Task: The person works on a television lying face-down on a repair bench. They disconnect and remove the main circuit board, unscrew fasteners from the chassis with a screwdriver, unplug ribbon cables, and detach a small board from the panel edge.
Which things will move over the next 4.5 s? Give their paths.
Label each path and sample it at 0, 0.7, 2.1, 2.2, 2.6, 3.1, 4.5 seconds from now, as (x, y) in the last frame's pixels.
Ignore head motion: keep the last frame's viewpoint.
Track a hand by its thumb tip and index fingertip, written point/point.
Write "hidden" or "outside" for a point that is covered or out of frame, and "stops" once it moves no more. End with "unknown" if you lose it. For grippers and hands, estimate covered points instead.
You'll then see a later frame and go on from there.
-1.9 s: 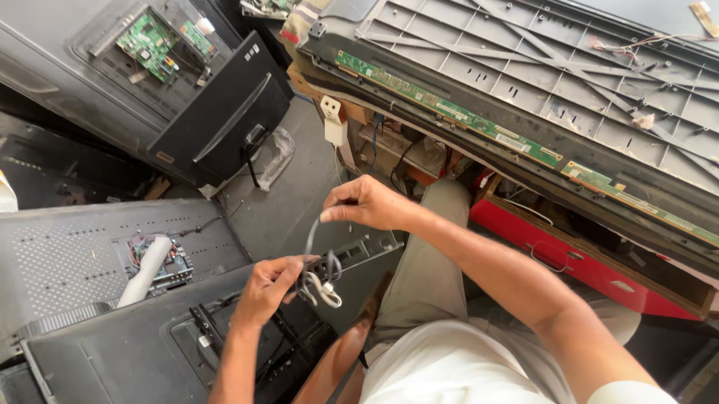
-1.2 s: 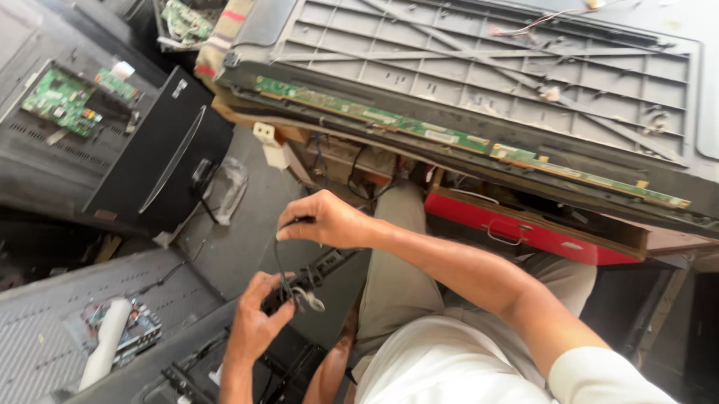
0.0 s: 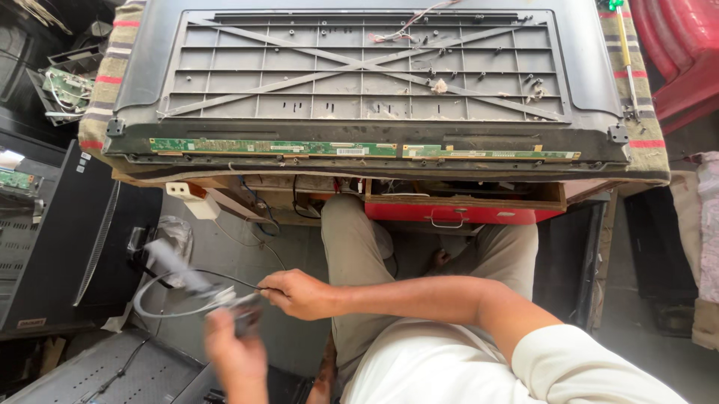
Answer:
black plastic panel with bundled cables: (208, 292) (311, 287) hidden hidden hidden hidden hidden
small crumpled whitish scrap: (439, 85) (439, 85) (439, 85) (439, 85) (440, 88) (497, 70) hidden
left hand: (212, 314)/(221, 309) (298, 266)/(305, 268) (281, 145)/(266, 127) (281, 147)/(267, 130) (282, 153)/(272, 137) (289, 174)/(279, 163) (152, 196)/(148, 193)
right hand: (266, 296)/(258, 290) (324, 283)/(318, 276) (440, 241)/(435, 230) (451, 231)/(449, 223) (454, 110)/(467, 92) (506, 79)/(507, 80) (650, 176)/(641, 174)

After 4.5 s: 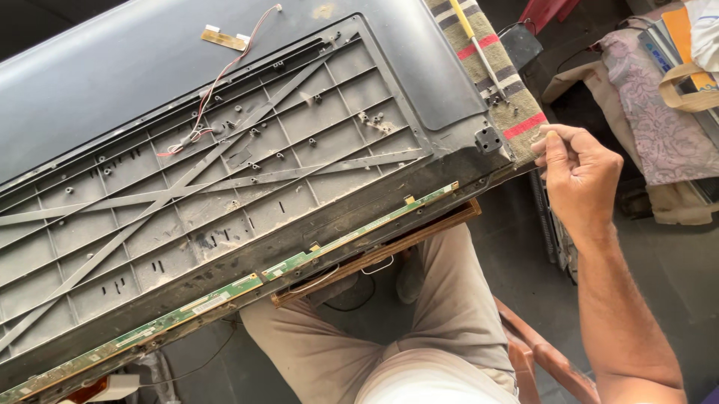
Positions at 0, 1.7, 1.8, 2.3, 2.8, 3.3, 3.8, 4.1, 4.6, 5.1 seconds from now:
green-handled screwdriver with yellow shaft: (463, 20) hidden (605, 64) (616, 101) (630, 43) outside outside outside outside outside
left hand: (75, 374)/(70, 372) (503, 150)/(504, 107) (543, 142)/(546, 96) (538, 126)/(524, 119) (508, 120)/(501, 108) (485, 80)/(483, 75) (463, 77)/(458, 66) (453, 75)/(453, 63) (455, 67)/(458, 56) (454, 78)/(458, 58)

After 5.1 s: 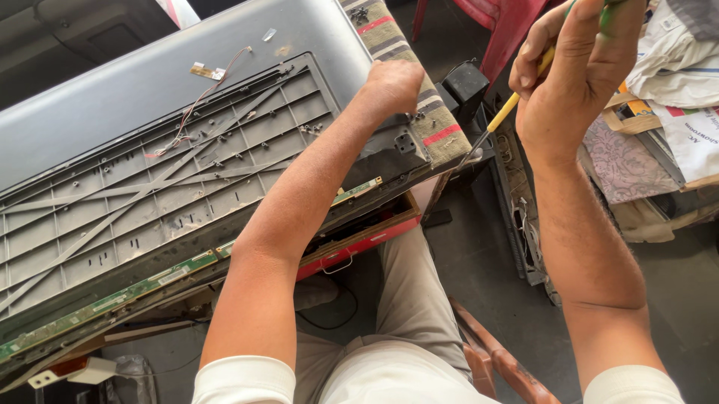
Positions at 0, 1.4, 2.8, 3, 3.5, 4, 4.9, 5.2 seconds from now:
green-handled screwdriver with yellow shaft: (524, 90) (500, 74) (489, 67) (487, 70) (470, 78) (470, 85) (504, 85) (501, 94)
left hand: (410, 106)/(414, 89) (466, 138)/(455, 134) (483, 113)/(460, 110) (472, 113)/(467, 107) (469, 117)/(456, 113) (451, 149)/(446, 135) (459, 134)/(461, 135) (459, 133)/(460, 135)
right hand: (586, 9)/outside outside outside outside outside (491, 46)/(476, 37) (459, 61)/(470, 60) (455, 53)/(466, 52)

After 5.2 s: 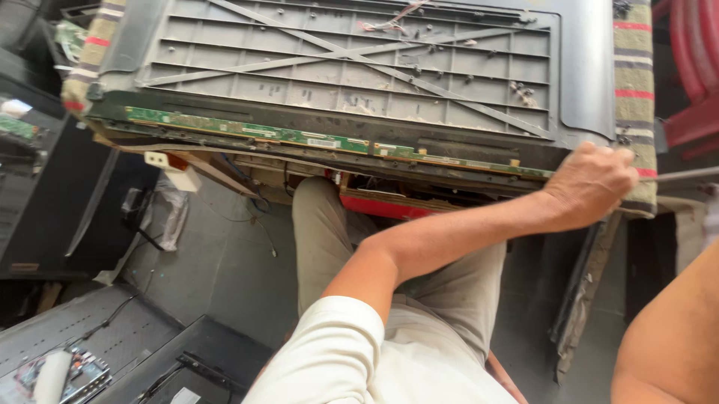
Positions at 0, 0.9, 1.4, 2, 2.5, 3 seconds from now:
green-handled screwdriver with yellow shaft: (697, 173) (511, 89) (481, 85) (483, 81) (474, 81) (486, 83)
left hand: (614, 183)/(614, 185) (471, 147)/(467, 150) (453, 139)/(445, 146) (452, 143)/(439, 145) (456, 129)/(461, 114) (465, 130)/(469, 123)
right hand: (682, 105)/(694, 110) outside outside outside/(567, 6) outside/(549, 15) outside

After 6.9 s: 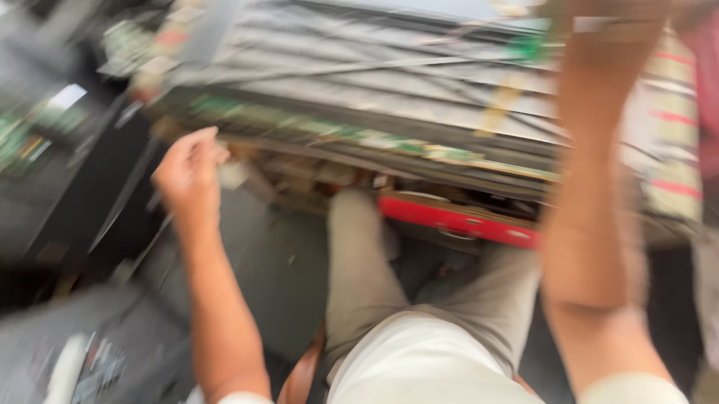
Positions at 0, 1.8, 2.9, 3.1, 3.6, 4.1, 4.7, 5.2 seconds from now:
green-handled screwdriver with yellow shaft: hidden outside outside (705, 67) (684, 65) (670, 62) stops
left hand: (209, 141)/(212, 132) (342, 132)/(345, 127) (363, 143)/(365, 137) (365, 144)/(367, 138) (365, 144)/(368, 140) (362, 152)/(365, 147) (352, 152)/(355, 146) (368, 146)/(372, 140)
right hand: outside outside outside (680, 107)/(696, 116) (660, 103)/(674, 123) (574, 23)/(588, 31) (500, 21)/(513, 21) (500, 7)/(510, 7)

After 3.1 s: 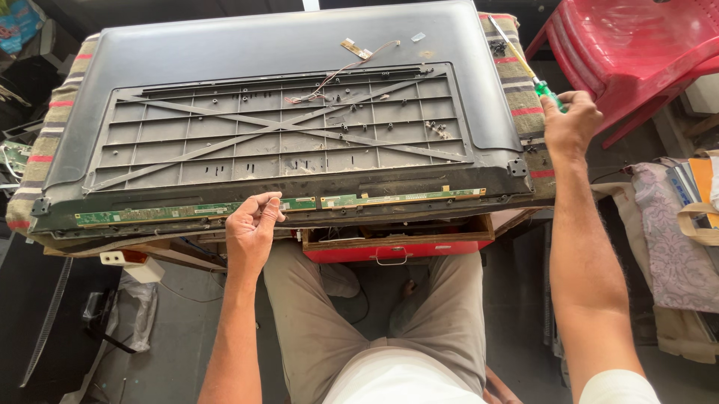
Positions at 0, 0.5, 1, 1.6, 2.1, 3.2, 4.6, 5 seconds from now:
green-handled screwdriver with yellow shaft: (527, 70) (516, 69) (489, 78) (489, 78) (489, 78) (489, 78) (489, 78) hidden
short gold ribbon cable: (356, 49) (356, 49) (356, 49) (356, 48) (349, 45) (319, 214) (310, 207) (308, 207)
left hand: (277, 201)/(280, 194) (278, 201)/(281, 196) (276, 211)/(280, 203) (265, 214)/(269, 206) (278, 205)/(282, 197) (328, 211)/(334, 213) (324, 201)/(331, 206) (326, 199)/(334, 205)
right hand: (546, 91)/(562, 95) (532, 91)/(550, 103) (437, 42)/(451, 46) (377, 54)/(388, 51) (371, 43)/(379, 41) (362, 205)/(361, 202) (350, 195)/(349, 186) (343, 203)/(341, 189)

